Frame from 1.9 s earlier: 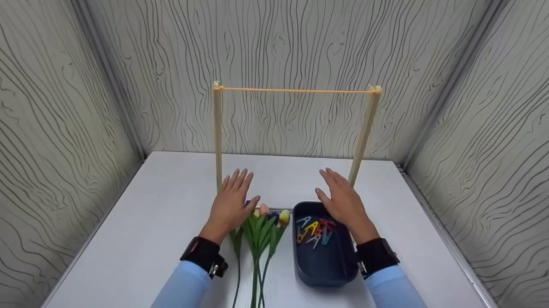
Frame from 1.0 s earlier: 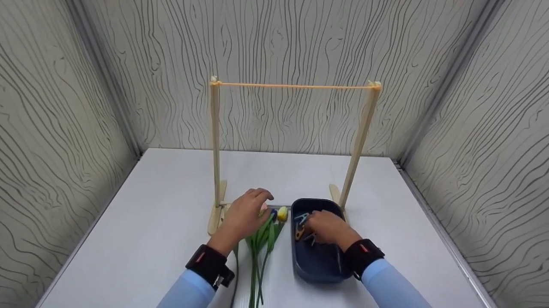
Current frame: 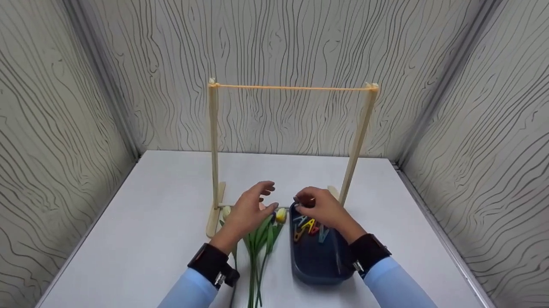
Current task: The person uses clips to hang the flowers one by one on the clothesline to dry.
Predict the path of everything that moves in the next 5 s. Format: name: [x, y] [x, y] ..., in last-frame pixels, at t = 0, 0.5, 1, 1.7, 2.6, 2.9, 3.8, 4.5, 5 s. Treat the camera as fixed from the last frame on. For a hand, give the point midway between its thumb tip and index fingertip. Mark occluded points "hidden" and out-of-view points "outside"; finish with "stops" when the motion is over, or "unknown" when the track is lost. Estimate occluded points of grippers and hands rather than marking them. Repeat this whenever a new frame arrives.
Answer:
gray clip: [297, 203] [293, 188] [285, 184] [282, 178] [276, 179] [269, 175] [266, 176] [242, 128] [223, 74]
blue tulip: [253, 252] [253, 252] [253, 252] [253, 252] [253, 252] [253, 252] [253, 249] [273, 153] [254, 125]
left hand: [284, 202] [294, 192] [294, 190] [290, 185] [284, 181] [276, 175] [274, 176] [247, 128] [224, 69]
right hand: [302, 211] [298, 194] [292, 196] [288, 192] [283, 188] [271, 232] [261, 254] [275, 162] [258, 133]

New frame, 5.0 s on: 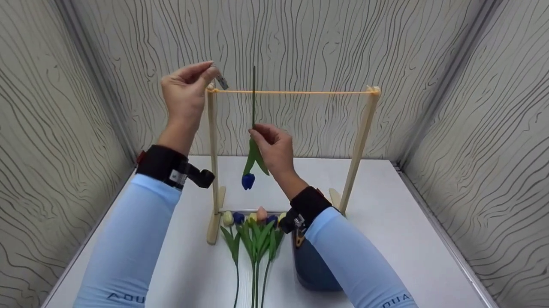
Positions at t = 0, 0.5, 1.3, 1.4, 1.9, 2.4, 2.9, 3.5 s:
blue tulip: [253, 130] [238, 126] [231, 123] [229, 122] [227, 121] [227, 116] [228, 112] [226, 111]
left hand: [222, 74] [224, 78] [220, 84] stops
right hand: [258, 138] [244, 133] [236, 130] [236, 129] [233, 127] [232, 122] [233, 120] unknown

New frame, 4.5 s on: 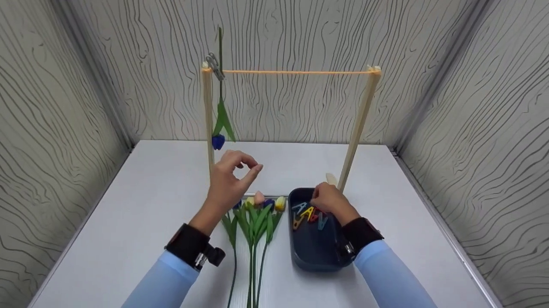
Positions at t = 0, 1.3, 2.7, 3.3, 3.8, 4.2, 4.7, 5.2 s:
light blue clip: [323, 222] hidden [304, 169] [298, 167] [297, 169] [296, 174] [297, 172] [294, 162]
white tulip: [234, 248] [234, 248] [234, 248] [234, 248] [236, 246] [239, 246] [243, 225] [247, 155]
left hand: [266, 173] [278, 193] [261, 207] [246, 242] [245, 252] [248, 250] [253, 231] [256, 166]
right hand: [320, 209] [328, 218] [312, 172] [306, 168] [303, 168] [303, 174] [303, 172] [302, 163]

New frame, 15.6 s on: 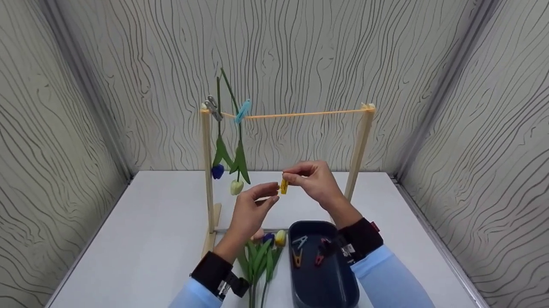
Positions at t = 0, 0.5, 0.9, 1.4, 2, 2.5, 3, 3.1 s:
yellow clip: [284, 185] [292, 183] [292, 187] [290, 195] [290, 195] [292, 184] [302, 166] hidden
pink tulip: [255, 272] [255, 272] [255, 272] [255, 276] [255, 263] [265, 214] [268, 168] hidden
left hand: [285, 200] [263, 253] [255, 291] [264, 295] [264, 271] [269, 222] [277, 175] unknown
right hand: [290, 182] [298, 181] [298, 186] [296, 193] [296, 193] [299, 185] [310, 165] unknown

